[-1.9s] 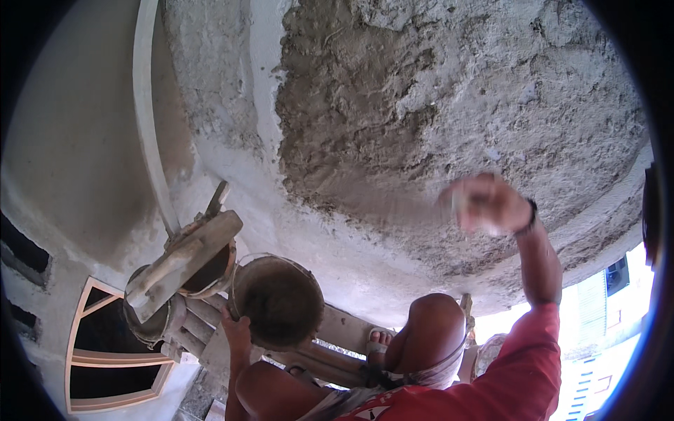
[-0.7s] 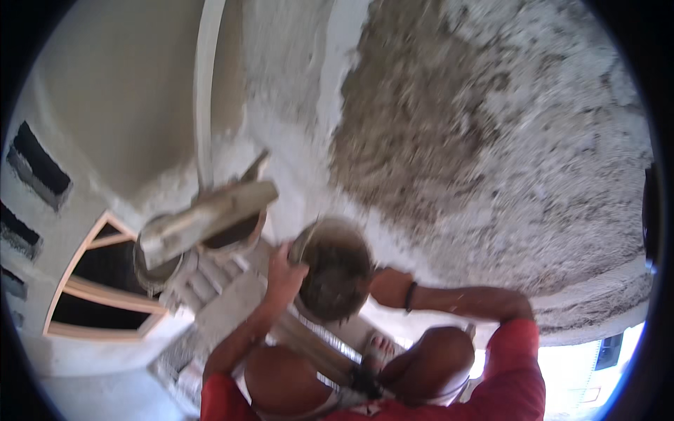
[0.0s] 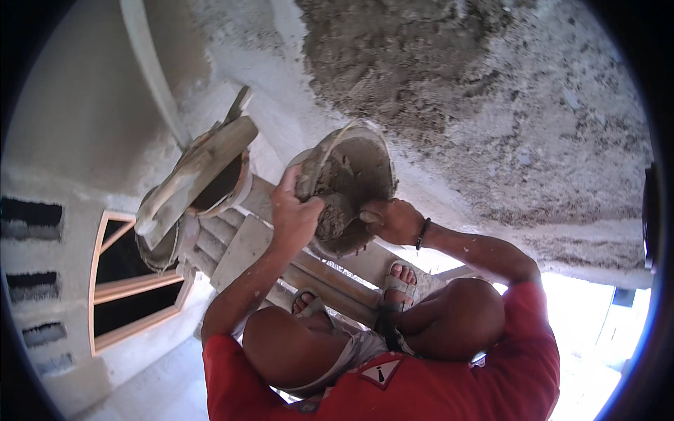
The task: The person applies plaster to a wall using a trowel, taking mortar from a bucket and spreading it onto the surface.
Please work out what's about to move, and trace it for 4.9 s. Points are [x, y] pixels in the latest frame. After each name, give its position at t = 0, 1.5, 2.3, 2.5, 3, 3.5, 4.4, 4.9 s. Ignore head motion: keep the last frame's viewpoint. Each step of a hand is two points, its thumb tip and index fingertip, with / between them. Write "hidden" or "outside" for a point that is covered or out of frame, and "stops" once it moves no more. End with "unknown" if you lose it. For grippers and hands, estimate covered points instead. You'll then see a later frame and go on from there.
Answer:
mortar bucket with wire handle: [345, 192] [314, 221] [366, 213] [376, 212] [372, 206] [375, 213] [343, 212] [367, 216]
steel trowel with wooden handle: [342, 216] [415, 236] [390, 194] [381, 211] [371, 217] [385, 208] [548, 129] [391, 190]
left hand: [315, 196]/[314, 167] [278, 227]/[279, 200] [344, 203]/[350, 179] [358, 199]/[365, 176] [343, 197]/[350, 172] [347, 200]/[351, 176] [309, 208]/[314, 184] [337, 207]/[345, 183]
right hand: [373, 228]/[369, 209] [460, 247]/[453, 234] [419, 212]/[413, 204] [408, 232]/[399, 222] [405, 240]/[401, 219] [419, 230]/[418, 212] [573, 167]/[565, 158] [423, 216]/[421, 201]

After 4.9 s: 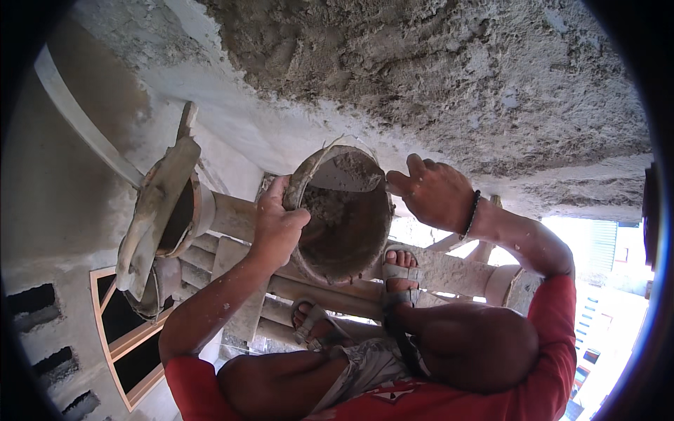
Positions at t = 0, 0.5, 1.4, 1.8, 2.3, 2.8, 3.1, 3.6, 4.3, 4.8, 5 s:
mortar bucket with wire handle: [338, 214] [316, 217] [318, 238] [312, 221] [336, 210] [345, 206] [340, 201] [335, 189] [344, 188] [340, 197] [334, 202]
steel trowel with wooden handle: [358, 175] [397, 138] [383, 190] [545, 33] [334, 168] [366, 164] [356, 203] [346, 203] [366, 199] [390, 186] [388, 183]
left hand: [300, 213]/[303, 181] [279, 224]/[278, 192] [280, 223]/[278, 195] [272, 227]/[266, 200] [300, 206]/[303, 181] [315, 198]/[319, 167] [317, 189]/[318, 165] [307, 186]/[305, 155] [315, 182]/[317, 151] [305, 192]/[308, 159] [296, 193]/[298, 160]
right hand: [404, 196]/[398, 179] [439, 159]/[437, 150] [501, 207]/[496, 156] [574, 103]/[558, 83] [387, 191]/[367, 171] [415, 183]/[400, 167] [393, 217]/[383, 208] [389, 228]/[387, 211] [404, 222]/[402, 208] [436, 222]/[437, 204] [460, 230]/[465, 194]

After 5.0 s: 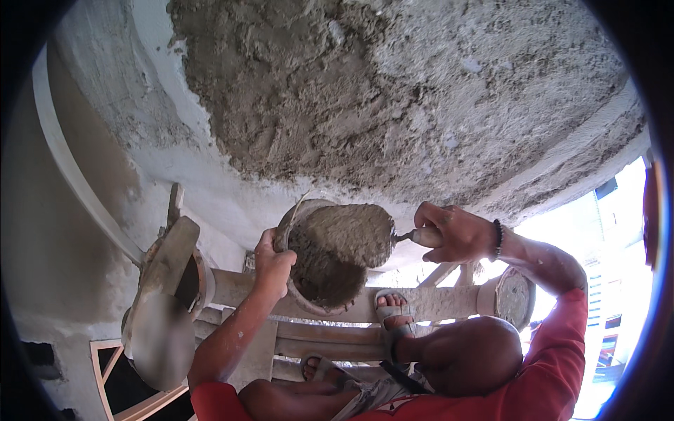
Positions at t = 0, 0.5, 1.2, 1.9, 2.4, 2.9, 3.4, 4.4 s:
mortar bucket with wire handle: [323, 261] [323, 258] [326, 263] [327, 255] [312, 244] [304, 238] [226, 214] [292, 264]
steel trowel with wooden handle: [364, 235] [450, 93] [333, 224] [342, 254] [322, 245] [334, 219] [393, 288] [289, 218]
left hand: [291, 258]/[288, 230] [291, 265]/[288, 241] [294, 264]/[294, 235] [305, 254]/[301, 228] [280, 254]/[270, 219] [261, 253]/[250, 221] [195, 287]/[181, 257] [250, 271]/[234, 234]
right hand: [429, 256]/[426, 228] [510, 122]/[503, 121] [370, 230]/[358, 216] [372, 262]/[364, 255] [365, 253]/[363, 241] [382, 223]/[378, 208] [522, 227]/[489, 171] [356, 205]/[332, 196]

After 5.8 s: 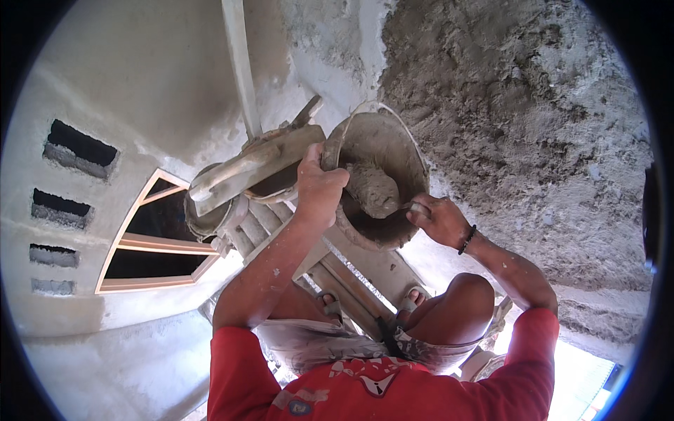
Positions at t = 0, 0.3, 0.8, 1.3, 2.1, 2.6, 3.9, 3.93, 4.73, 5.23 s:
mortar bucket with wire handle: [375, 180] [380, 179] [367, 163] [352, 165] [373, 160] [371, 175] [376, 160] [374, 161] [379, 172] [379, 174]
steel trowel with wooden handle: [379, 195] [390, 177] [405, 130] hidden [407, 180] [378, 186] [385, 172] [385, 179] [393, 165] [378, 202]
left hand: [344, 176]/[341, 149] [350, 174]/[346, 150] [325, 164]/[321, 137] [309, 168]/[304, 141] [332, 156]/[329, 130] [328, 169]/[331, 135] [343, 155]/[346, 125] [344, 156]/[346, 126] [355, 160]/[359, 136] [366, 162]/[366, 141]
right hand: [410, 215]/[413, 204] [422, 203]/[426, 191] [448, 167]/[452, 153] unknown

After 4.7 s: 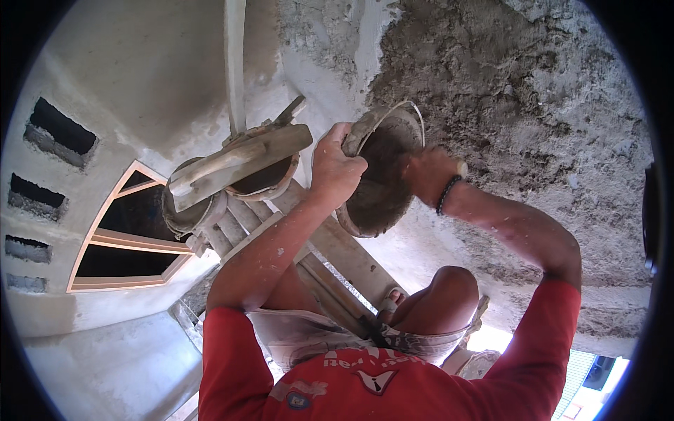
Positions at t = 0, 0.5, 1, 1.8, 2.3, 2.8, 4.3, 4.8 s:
mortar bucket with wire handle: [379, 172] [376, 174] [383, 168] [387, 147] [348, 114] [221, 120] hidden hidden
steel trowel with wooden handle: [388, 166] [371, 202] [386, 190] [400, 165] [450, 37] hidden hidden hidden
left hand: [356, 158]/[362, 135] [364, 161]/[365, 141] [359, 156]/[357, 132] [353, 147]/[350, 121] [300, 136]/[288, 106] [149, 176]/[144, 131] unknown
right hand: [417, 176]/[417, 168] [384, 215]/[382, 208] [413, 210]/[418, 202] [427, 193]/[433, 188] [554, 107]/[541, 78] unknown

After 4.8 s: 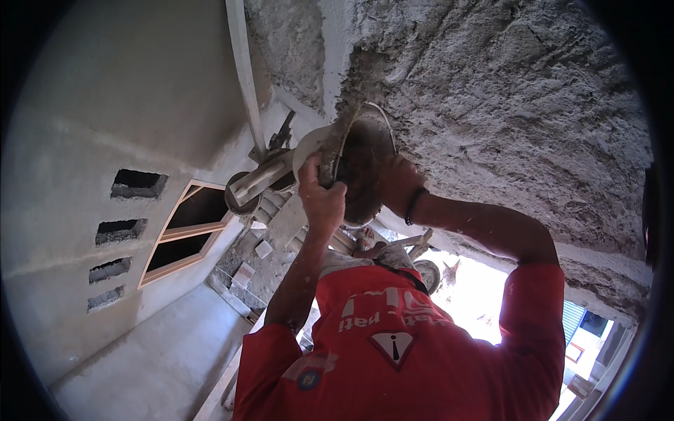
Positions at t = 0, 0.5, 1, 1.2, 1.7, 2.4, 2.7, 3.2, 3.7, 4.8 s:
mortar bucket with wire handle: [348, 168] [351, 177] [346, 172] [337, 172] [268, 202] [289, 203] [296, 193] [331, 192] [393, 168] [415, 191]
steel trowel with wooden handle: [364, 172] [366, 212] [358, 184] [363, 175] [319, 212] [412, 168] [417, 223] [435, 211] [395, 182] [411, 195]
left hand: [336, 185]/[325, 157] [346, 195]/[334, 168] [322, 196]/[311, 172] [312, 195]/[299, 172] [252, 232]/[235, 217] [270, 233]/[255, 220] [283, 221]/[269, 211] [314, 227]/[299, 217] [364, 197]/[352, 177] [385, 172]/[394, 157]
right hand: [386, 182]/[388, 170] [379, 225]/[372, 216] [392, 216]/[386, 202] [397, 203]/[392, 193] [378, 224]/[369, 204] [440, 193]/[440, 183] [435, 242]/[438, 234] [448, 232]/[449, 226] [397, 199]/[394, 202] [419, 224]/[425, 207]

